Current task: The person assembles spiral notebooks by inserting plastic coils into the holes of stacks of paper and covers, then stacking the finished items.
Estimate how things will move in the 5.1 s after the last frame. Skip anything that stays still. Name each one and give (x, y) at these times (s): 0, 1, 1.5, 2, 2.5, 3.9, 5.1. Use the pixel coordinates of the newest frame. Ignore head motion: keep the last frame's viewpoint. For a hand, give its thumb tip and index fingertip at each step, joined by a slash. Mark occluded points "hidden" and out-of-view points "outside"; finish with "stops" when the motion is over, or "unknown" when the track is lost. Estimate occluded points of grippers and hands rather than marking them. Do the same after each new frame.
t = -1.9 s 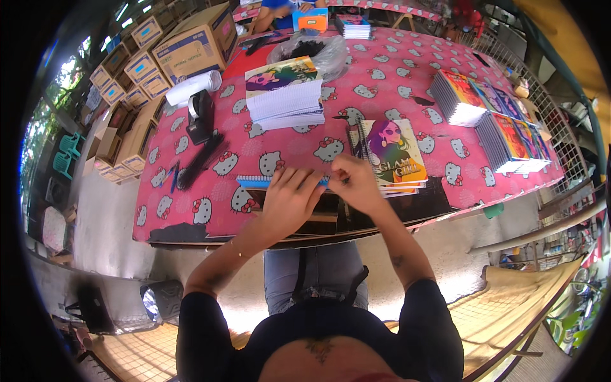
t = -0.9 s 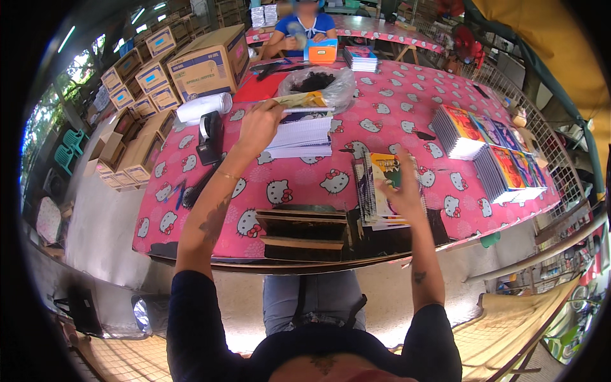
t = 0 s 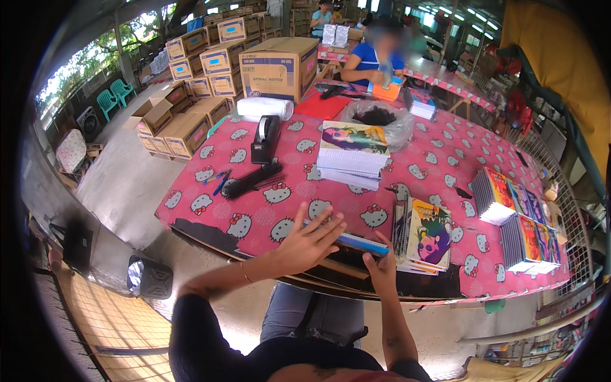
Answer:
black spiral coil: hidden (262, 186) (280, 222) (282, 223) (283, 220) (289, 215) (311, 223)
left hand: (337, 239)/(341, 217) (283, 192)/(278, 184) (300, 222)/(302, 204) (307, 230)/(307, 220) (303, 228)/(301, 222) (323, 228)/(314, 207) (336, 267)/(339, 231)
right hand: (367, 254)/(381, 234) (388, 247)/(404, 225) (332, 234)/(341, 213) (317, 226)/(319, 222) (313, 226)/(317, 224) (330, 229)/(328, 226) (346, 242)/(347, 221)

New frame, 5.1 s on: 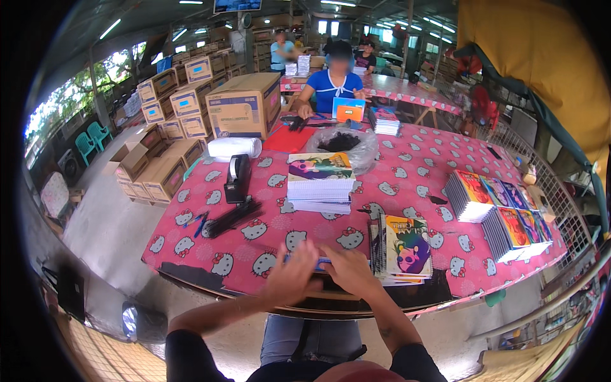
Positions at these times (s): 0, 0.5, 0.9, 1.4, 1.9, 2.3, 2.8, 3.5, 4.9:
illustrated notebook with blue back: (327, 261) (323, 262) (316, 264) (315, 264) (316, 264) (316, 264) (315, 266) (314, 267) (404, 242)
black spiral coil: (286, 253) (297, 254) (304, 255) (309, 256) (314, 258) (315, 259) (313, 261) (311, 264) hidden
left hand: (318, 291)/(314, 257) (326, 281)/(322, 250) (332, 278)/(331, 247) (342, 286)/(346, 250) (348, 276)/(347, 253) (346, 274)/(344, 266) (337, 272)/(343, 263) (341, 276)/(344, 266) (323, 263)/(318, 265)
right hand: (323, 266)/(320, 247) (342, 269)/(342, 263) (338, 267)/(339, 260) (342, 272)/(339, 270) (356, 271)/(352, 263) (357, 270)/(356, 268) (351, 273)/(353, 264) (341, 280)/(342, 270) (381, 275)/(391, 252)

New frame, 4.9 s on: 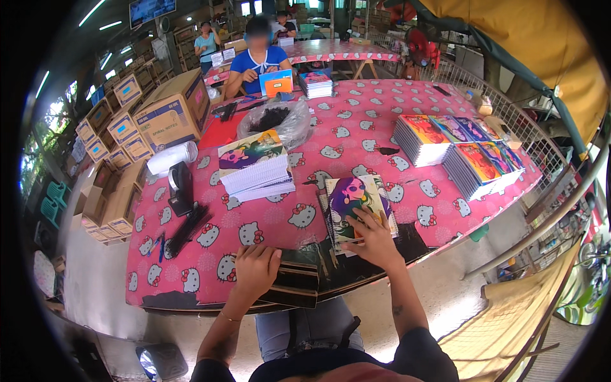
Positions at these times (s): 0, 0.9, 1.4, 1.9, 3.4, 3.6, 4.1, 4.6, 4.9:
illustrated notebook with blue back: (251, 151) (252, 149) (251, 147) (290, 239) (284, 253) (287, 251) (271, 254) (276, 251) (276, 252)
black spiral coil: hidden hidden hidden hidden (190, 230) (194, 230) (199, 258) (209, 266) (208, 263)
left hand: (277, 252)/(273, 255) (257, 176)/(254, 162) (244, 172)/(246, 158) (268, 236)/(276, 218) (198, 228)/(193, 221) (203, 234)/(201, 232) (207, 256)/(201, 240) (229, 265)/(225, 257) (234, 265)/(229, 256)
right hand: (342, 247)/(345, 220) (301, 264)/(294, 249) (301, 264)/(296, 244) (314, 254)/(314, 241) (306, 256)/(309, 243) (308, 254)/(311, 241) (259, 263)/(255, 242) (244, 256)/(240, 252) (244, 258)/(240, 253)

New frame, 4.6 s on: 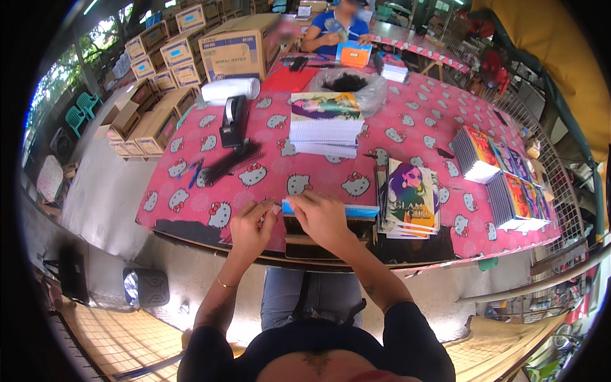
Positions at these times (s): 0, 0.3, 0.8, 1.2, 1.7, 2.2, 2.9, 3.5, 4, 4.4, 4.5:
illustrated notebook with blue back: (329, 210) (329, 211) (329, 210) (329, 211) (323, 212) (328, 216) (326, 214) (314, 208) (310, 209) stops
black spiral coil: (253, 205) (253, 202) (262, 200) (260, 200) (278, 209) (290, 207) (307, 206) stops
left hand: (275, 210)/(273, 200) (281, 211)/(277, 200) (289, 209)/(284, 197) (297, 210)/(290, 186) (308, 231)/(294, 196) (318, 232)/(316, 196) (332, 224)/(334, 186) (337, 239)/(348, 204) (345, 245)/(350, 207) (347, 222)/(345, 206) (344, 217)/(342, 209)
right hand: (295, 205)/(293, 200) (296, 207)/(293, 201) (307, 208)/(306, 203) (305, 208)/(305, 205) (329, 212)/(325, 200) (331, 213)/(326, 202) (352, 218)/(362, 195) (347, 221)/(344, 215) (342, 222)/(341, 214) (356, 220)/(353, 209) (360, 217)/(356, 209)

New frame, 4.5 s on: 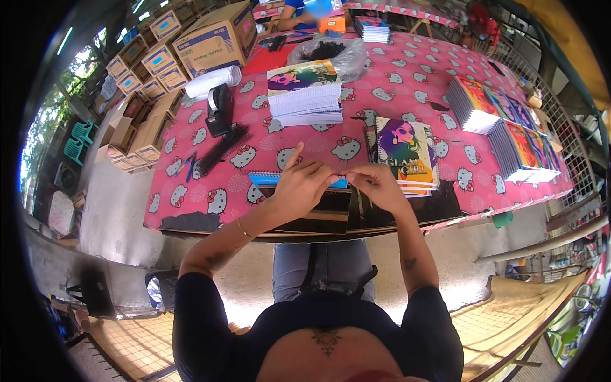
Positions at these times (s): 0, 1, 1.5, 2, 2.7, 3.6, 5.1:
illustrated notebook with blue back: (298, 180) (414, 153) stops
illustrated notebook with blue back: (303, 76) (303, 75) (331, 154) (315, 182) (320, 179) (321, 170) (322, 174)
black spiral coil: hidden hidden hidden hidden (231, 149) (235, 160) (251, 172)
left hand: (332, 181)/(328, 173) (300, 96)/(303, 86) (304, 133)/(316, 120) (276, 183)/(269, 162) (243, 145)/(238, 143) (254, 153)/(251, 144) (286, 171)/(273, 151)
right hand: (350, 179)/(345, 171) (427, 157)/(443, 138) (351, 179)/(355, 161) (335, 191)/(345, 168) (340, 191)/(347, 167) (287, 170)/(285, 164) (296, 171)/(294, 169)

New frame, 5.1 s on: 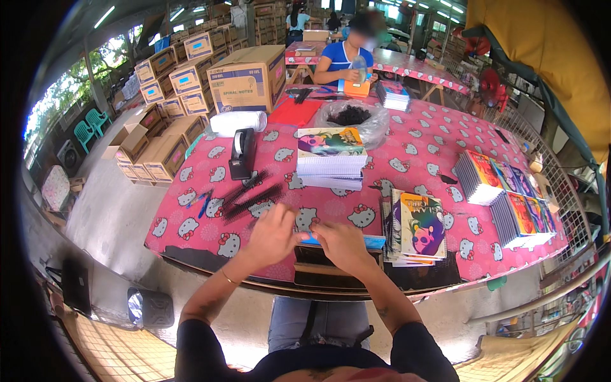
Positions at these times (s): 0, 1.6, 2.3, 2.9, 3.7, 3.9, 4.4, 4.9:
illustrated notebook with blue back: (342, 241) (352, 249) (331, 244) (330, 246) (329, 247) (359, 241) (423, 224) (424, 223)
illustrated notebook with blue back: (330, 142) (330, 142) (330, 142) (330, 142) (330, 142) (330, 142) (333, 140) (351, 240)
black spiral coil: (274, 227) (304, 237) (304, 233) (317, 237) (319, 238) hidden hidden hidden
left hand: (309, 233)/(298, 212) (333, 263)/(334, 229) (342, 258)/(348, 223) (356, 268)/(356, 231) (347, 251)/(349, 242) (352, 211)/(359, 202) (322, 153)/(328, 144) (324, 230)/(337, 221)
right hand: (318, 235)/(315, 232) (364, 252)/(372, 225) (351, 249)/(349, 239) (350, 255)/(349, 243) (361, 244)/(361, 240) (378, 248)/(376, 239) (401, 243)/(422, 213) (352, 259)/(355, 244)

